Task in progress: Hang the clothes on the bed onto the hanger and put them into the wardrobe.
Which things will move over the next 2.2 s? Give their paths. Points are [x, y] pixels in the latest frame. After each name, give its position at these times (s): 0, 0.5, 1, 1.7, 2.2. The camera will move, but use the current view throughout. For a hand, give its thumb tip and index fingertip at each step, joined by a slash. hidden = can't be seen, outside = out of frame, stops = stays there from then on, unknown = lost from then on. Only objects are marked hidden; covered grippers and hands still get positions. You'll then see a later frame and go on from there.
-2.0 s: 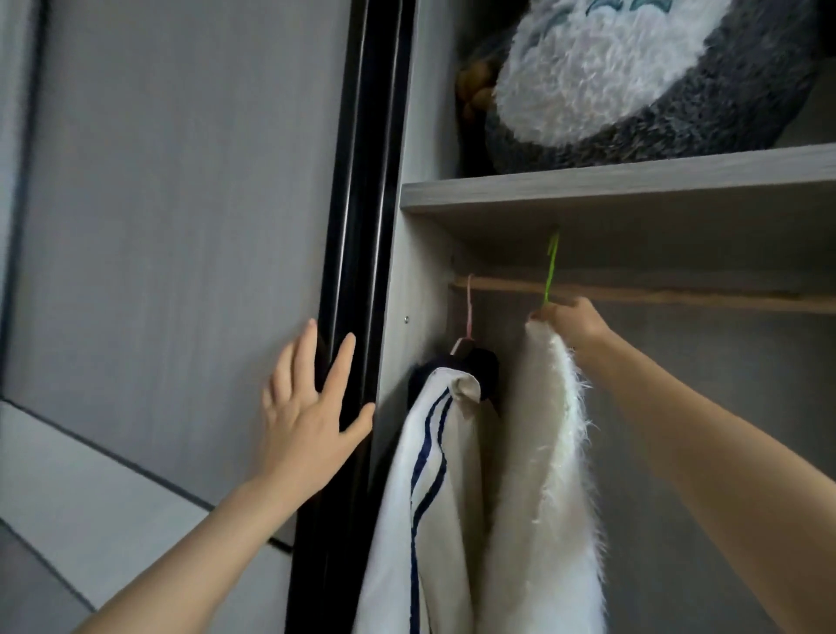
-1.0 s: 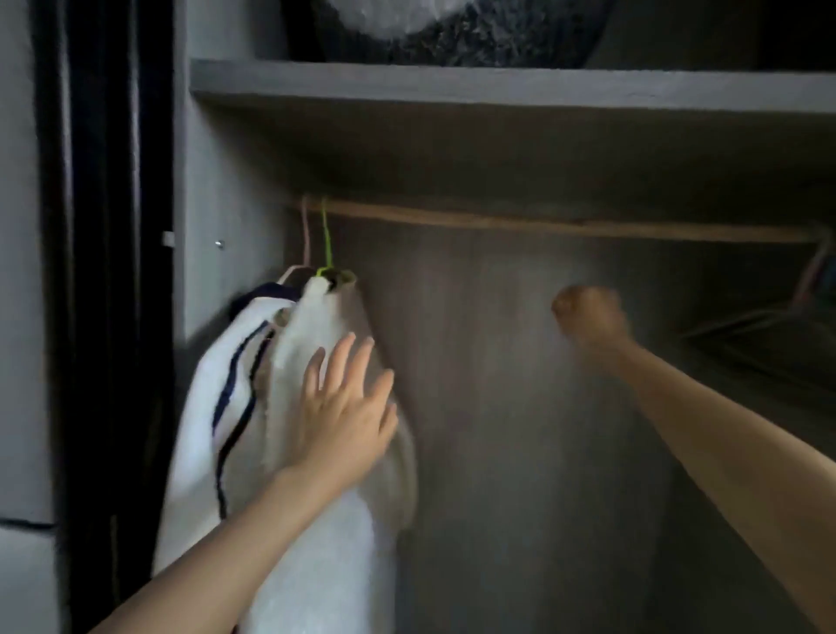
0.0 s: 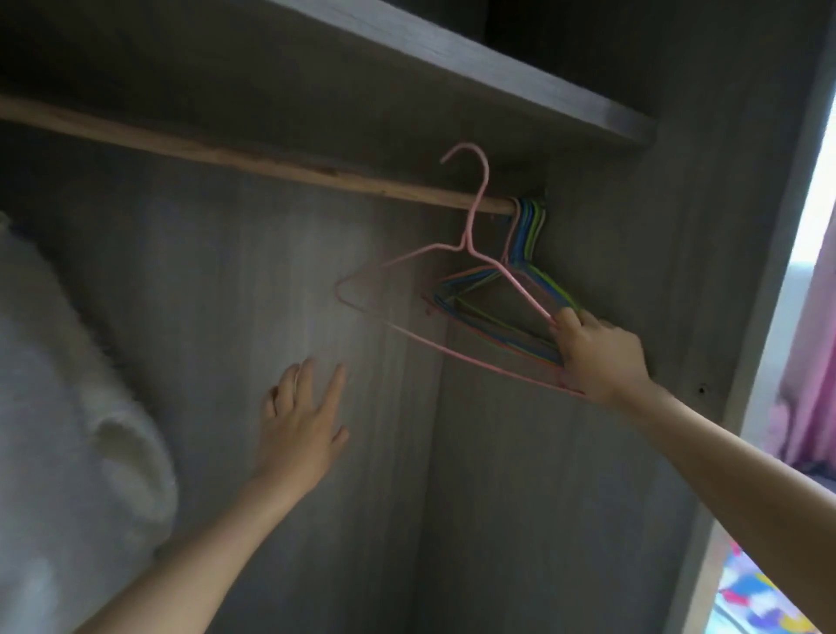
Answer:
light pink wire hanger: [468, 255] [594, 528] outside hidden hidden
left hand: [341, 450]/[335, 372] [459, 606]/[455, 523] outside outside outside
right hand: [559, 337]/[569, 328] outside unknown

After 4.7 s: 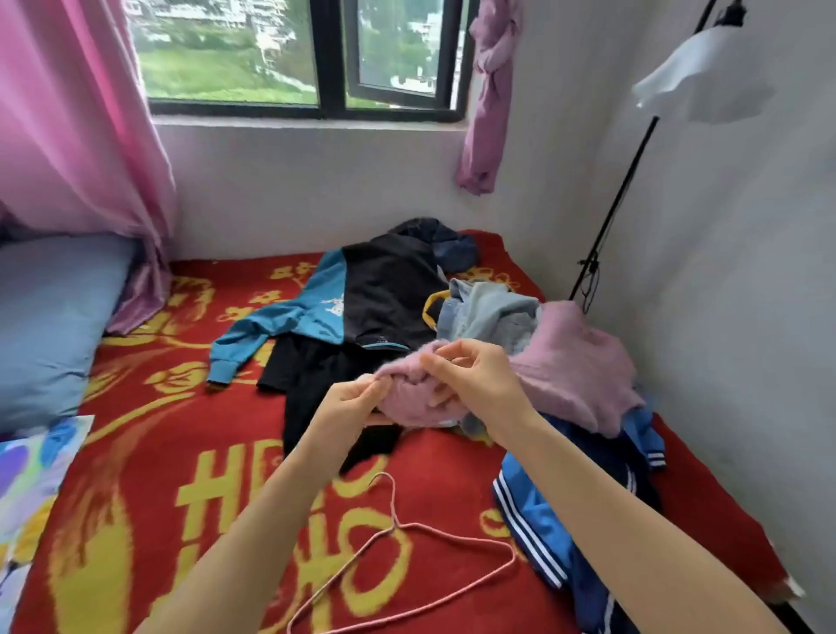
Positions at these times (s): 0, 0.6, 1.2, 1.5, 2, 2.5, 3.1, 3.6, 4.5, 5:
pink cable-knit sweater: [562, 366] [453, 439] [430, 470] [437, 478] [390, 512] [389, 516] [395, 520] [400, 522] [105, 552] outside
left hand: [390, 378]/[407, 387] [17, 522]/[40, 522] outside/[48, 618] outside outside outside outside/[376, 623] outside/[396, 625] outside outside
right hand: [417, 357]/[428, 361] [224, 503]/[263, 480] [205, 559]/[246, 536] [212, 569]/[251, 553] outside/[142, 612] [222, 597]/[224, 542] [474, 568]/[474, 535] [491, 538]/[490, 532] [164, 349]/[167, 364] [145, 543]/[125, 557]

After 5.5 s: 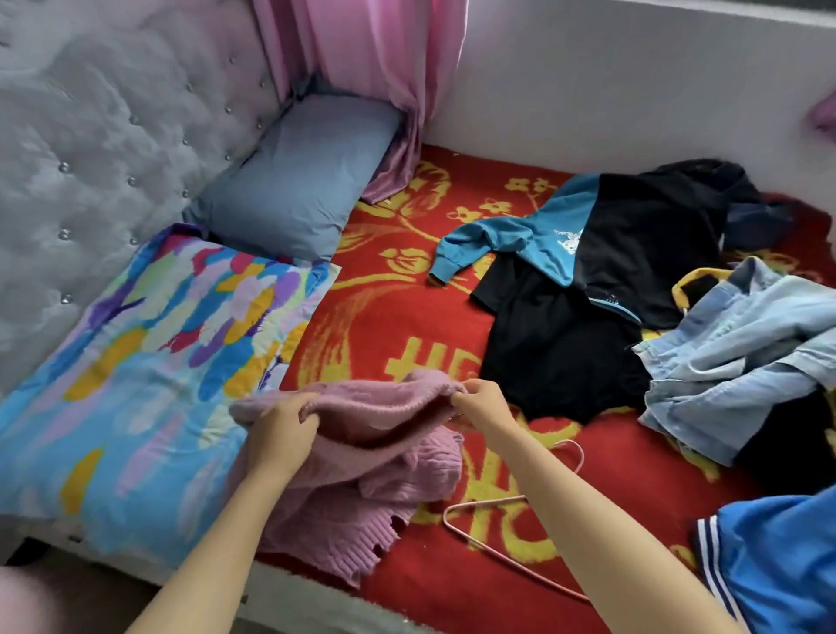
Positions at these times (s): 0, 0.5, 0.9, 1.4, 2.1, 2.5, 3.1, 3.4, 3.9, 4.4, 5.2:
light pink wire hanger: [522, 498] [570, 496] [565, 502] [570, 457] [588, 343] [793, 272] outside outside outside outside [625, 81]
pink cable-knit sweater: [355, 464] [397, 439] [400, 433] [391, 445] [377, 462] [372, 408] [433, 370] [470, 353] [453, 400] [456, 404] [367, 367]
left hand: [307, 414]/[320, 401] [399, 452]/[398, 449] [397, 461]/[396, 454] [386, 441]/[381, 435] [398, 314]/[402, 310] [364, 155]/[401, 100] [413, 93]/[434, 125] outside/[649, 4] [580, 65]/[482, 153] [570, 116]/[453, 138] [373, 124]/[381, 125]
right hand: [456, 401]/[448, 400] [577, 496]/[584, 509] [557, 500]/[570, 503] [555, 437]/[565, 458] [557, 262]/[553, 314] outside/[768, 270] outside outside outside outside outside

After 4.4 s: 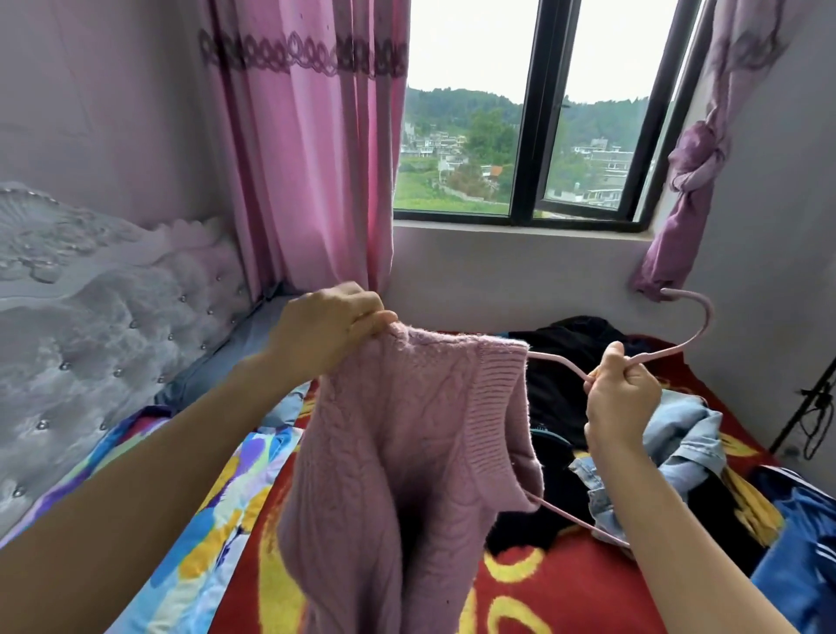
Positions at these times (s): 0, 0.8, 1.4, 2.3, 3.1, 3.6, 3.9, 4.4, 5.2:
light pink wire hanger: [584, 375] [410, 305] [334, 209] [389, 299] [266, 314] outside hidden hidden hidden
pink cable-knit sweater: [405, 477] [341, 465] [311, 424] [399, 462] [318, 505] outside outside hidden hidden
left hand: [413, 306]/[380, 316] [350, 313]/[349, 313] [279, 231]/[294, 245] [335, 334]/[349, 329] outside/[6, 471] unknown
right hand: [615, 340]/[583, 377] [584, 313]/[570, 316] [440, 413]/[427, 378] [458, 313]/[463, 322] [311, 322]/[319, 338] outside unknown

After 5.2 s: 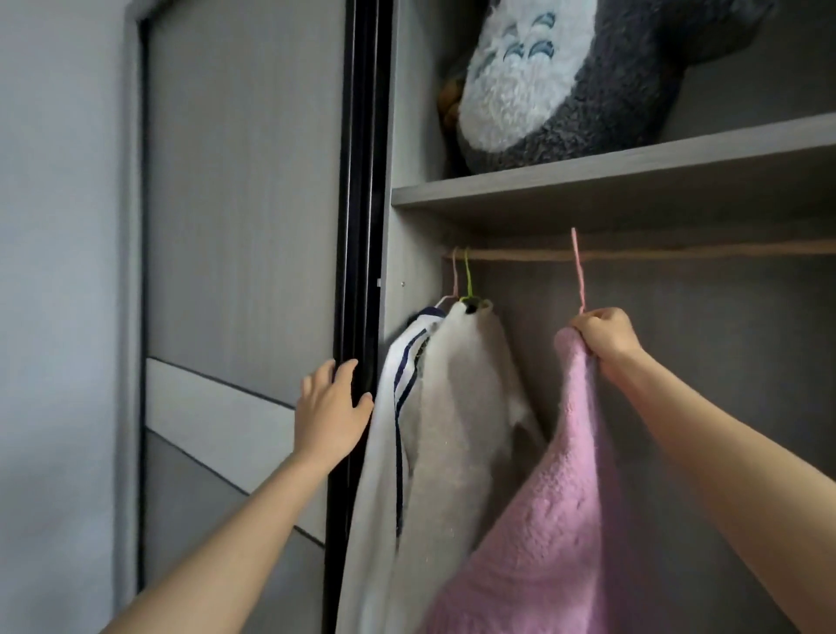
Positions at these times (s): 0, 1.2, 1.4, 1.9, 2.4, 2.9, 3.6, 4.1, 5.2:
light pink wire hanger: [583, 303] [479, 303] [479, 303] [479, 303] hidden hidden hidden hidden hidden
pink cable-knit sweater: [549, 536] [506, 450] [506, 450] [506, 450] [506, 450] [506, 450] hidden hidden hidden
left hand: [363, 383]/[347, 348] [399, 372]/[390, 336] [459, 417]/[468, 390] [611, 478]/[617, 460] [699, 492]/[693, 471] [766, 531]/[740, 443] outside unknown
right hand: [574, 322]/[567, 329] [521, 316]/[524, 333] [614, 360]/[624, 376] outside outside outside unknown

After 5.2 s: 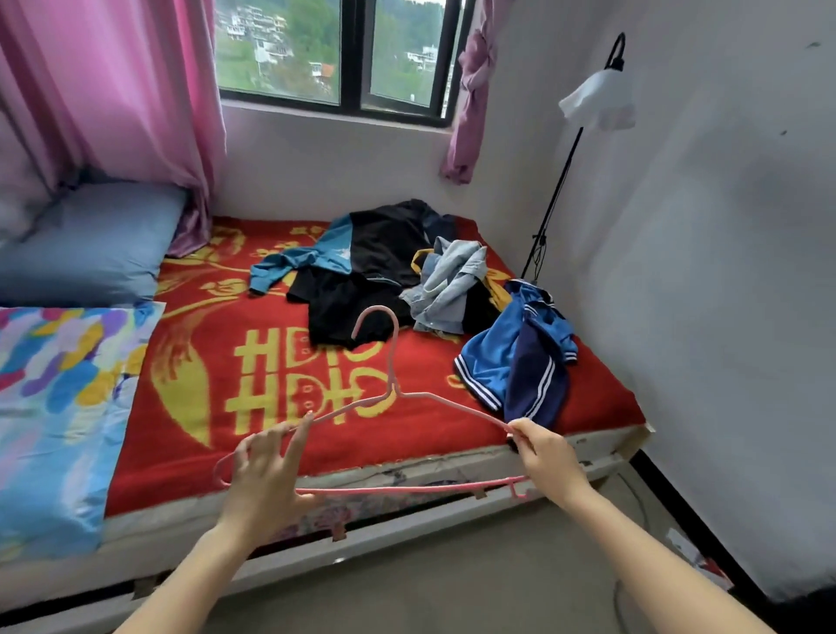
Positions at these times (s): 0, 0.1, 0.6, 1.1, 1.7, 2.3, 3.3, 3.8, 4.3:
pink hanger with small hooks: [395, 395] [395, 374] [390, 352] [400, 378] stops
mustard yellow garment: [496, 288] [496, 288] [496, 288] [496, 288] [497, 287] [493, 291] [476, 191] [414, 165] [363, 287]
left hand: [311, 542]/[305, 427] [321, 504]/[316, 403] [344, 426]/[333, 366] [407, 354]/[386, 333] [428, 316]/[417, 314] [413, 319]/[404, 321] [384, 267]/[361, 243] [362, 236]/[337, 210] [314, 277]/[315, 266]
right hand: [514, 434]/[505, 432] [501, 402]/[493, 404] [470, 355]/[462, 356] [476, 322]/[480, 323] [497, 294]/[502, 296] [491, 294]/[496, 297] [471, 117]/[464, 108] unknown

